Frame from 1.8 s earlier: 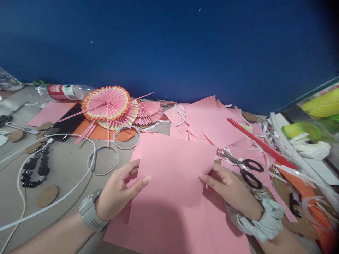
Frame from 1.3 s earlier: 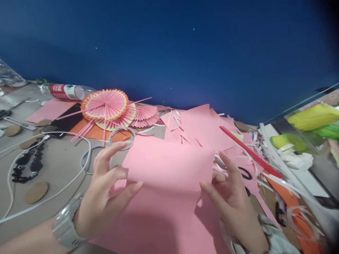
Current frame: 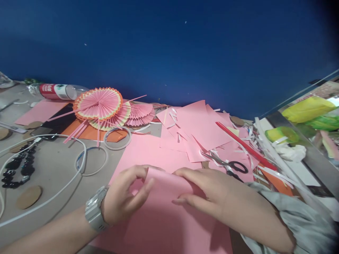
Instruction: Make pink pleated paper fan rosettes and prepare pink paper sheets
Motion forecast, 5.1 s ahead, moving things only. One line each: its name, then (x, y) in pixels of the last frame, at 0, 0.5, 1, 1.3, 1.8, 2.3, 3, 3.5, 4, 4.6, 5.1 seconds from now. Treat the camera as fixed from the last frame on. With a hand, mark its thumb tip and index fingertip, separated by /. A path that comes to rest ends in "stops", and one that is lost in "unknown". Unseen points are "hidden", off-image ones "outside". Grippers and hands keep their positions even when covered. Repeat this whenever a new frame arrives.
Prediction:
pink paper sheet: (177, 198) (174, 196) (168, 197) (170, 205) (166, 204) (163, 202) (162, 203) (162, 203) (165, 205) (169, 202) (172, 197)
left hand: (151, 179)/(150, 181) (157, 175)/(154, 157) (156, 168)/(153, 169) (160, 176)/(156, 182) (162, 181)/(147, 186) (162, 174)/(145, 180) (159, 170)/(149, 182) (160, 170)/(150, 184) (160, 172)/(152, 185) (154, 165)/(146, 178) (147, 157)/(140, 169)
right hand: (177, 197)/(177, 182) (175, 193)/(184, 185) (184, 188)/(196, 183) (169, 179)/(177, 183) (165, 171)/(170, 179) (164, 163)/(167, 170) (164, 161)/(165, 169) (164, 163)/(166, 171) (164, 167)/(173, 175) (169, 168)/(183, 177) (181, 162)/(189, 169)

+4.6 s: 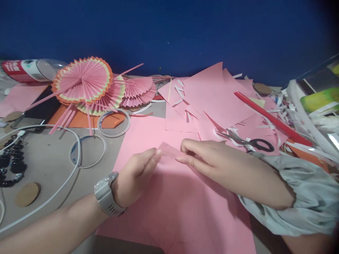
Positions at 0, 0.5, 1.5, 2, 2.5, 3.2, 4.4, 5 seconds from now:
pink paper sheet: (183, 194) (186, 189) (184, 202) (200, 206) (218, 202) (194, 202) (191, 198) (190, 198)
left hand: (160, 152)/(152, 168) (150, 143)/(143, 158) (168, 171)/(175, 174) (169, 173)/(175, 174) (160, 160)/(163, 162) (167, 170)/(170, 173) (166, 164)/(167, 168) (164, 162)/(165, 168)
right hand: (180, 155)/(197, 164) (196, 147)/(205, 154) (188, 168)/(196, 176) unknown

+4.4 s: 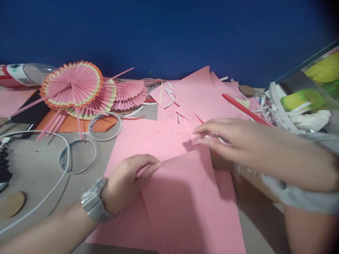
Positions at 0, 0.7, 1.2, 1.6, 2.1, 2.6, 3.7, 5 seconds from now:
pink paper sheet: (180, 198) (180, 197) (179, 192) (180, 193) (203, 190) (203, 180) (183, 183) (168, 172)
left hand: (157, 166)/(158, 169) (155, 164)/(156, 169) (154, 161)/(153, 167) (155, 161)/(159, 161) (154, 166)/(159, 168) (142, 154)/(150, 154) (151, 170)/(155, 167) (143, 149)/(145, 138)
right hand: (194, 146)/(191, 147) (188, 153)/(184, 160) (207, 139)/(207, 147) (193, 149)/(195, 153) (212, 150)/(209, 156) unknown

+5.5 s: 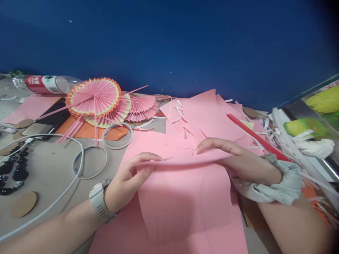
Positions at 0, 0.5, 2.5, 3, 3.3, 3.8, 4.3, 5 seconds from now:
pink paper sheet: (183, 190) (192, 200) (197, 216) (215, 219) (205, 221) (184, 217) (183, 211) (186, 206)
left hand: (154, 167)/(160, 162) (161, 180)/(163, 161) (162, 181)/(172, 176) (161, 180)/(170, 175) (163, 181)/(165, 174) (161, 181)/(163, 186) (160, 177)/(161, 182) (159, 170)/(155, 179)
right hand: (204, 155)/(200, 155) (213, 166)/(203, 160) (198, 179)/(191, 187) (223, 182)/(210, 190) (213, 183)/(211, 195) (179, 178)/(177, 185) (201, 170)/(202, 178) (217, 156)/(220, 163)

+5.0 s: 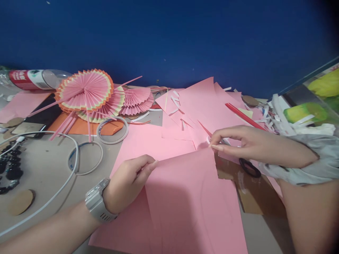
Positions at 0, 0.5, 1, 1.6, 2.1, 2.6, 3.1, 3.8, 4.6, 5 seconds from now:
pink paper sheet: (183, 196) (172, 194) (174, 194) (178, 189) (182, 204) (174, 205) (174, 193) (171, 193) (174, 194) (168, 191)
left hand: (155, 162)/(152, 172) (148, 152)/(144, 168) (145, 150)/(151, 158) (158, 169)/(152, 180) (156, 163)/(148, 170) (160, 172)/(160, 161) (145, 151)/(144, 149) (145, 157)/(146, 162) (152, 162)/(152, 163) (155, 162)/(155, 160)
right hand: (214, 146)/(218, 152) (178, 175)/(164, 146) (182, 160)/(165, 148) (190, 149)/(186, 153) (184, 168)/(175, 172) (176, 175)/(188, 186) (194, 169)/(216, 170) (196, 164)/(205, 171) (188, 165)/(184, 153) (192, 168)/(204, 170)

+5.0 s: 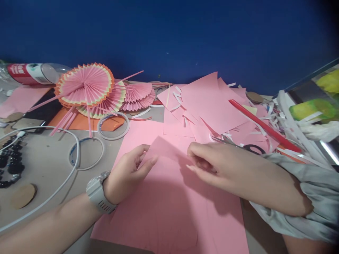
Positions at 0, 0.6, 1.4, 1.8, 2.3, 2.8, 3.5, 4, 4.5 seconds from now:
pink paper sheet: (169, 187) (166, 195) (169, 202) (168, 200) (173, 194) (175, 190) (174, 190) (179, 185) (186, 180)
left hand: (156, 158)/(156, 157) (150, 168)/(161, 156) (163, 165)/(148, 176) (162, 164)/(151, 179) (164, 166)/(149, 177) (162, 163)/(144, 172) (162, 162)/(143, 170) (162, 162)/(149, 173) (163, 166)/(148, 173)
right hand: (194, 165)/(206, 167) (181, 172)/(179, 170) (164, 156)/(171, 161) (164, 156)/(169, 161) (173, 145)/(190, 153) (176, 137)/(186, 149) (176, 135)/(182, 147) (181, 139)/(193, 149) (200, 123)/(214, 138)

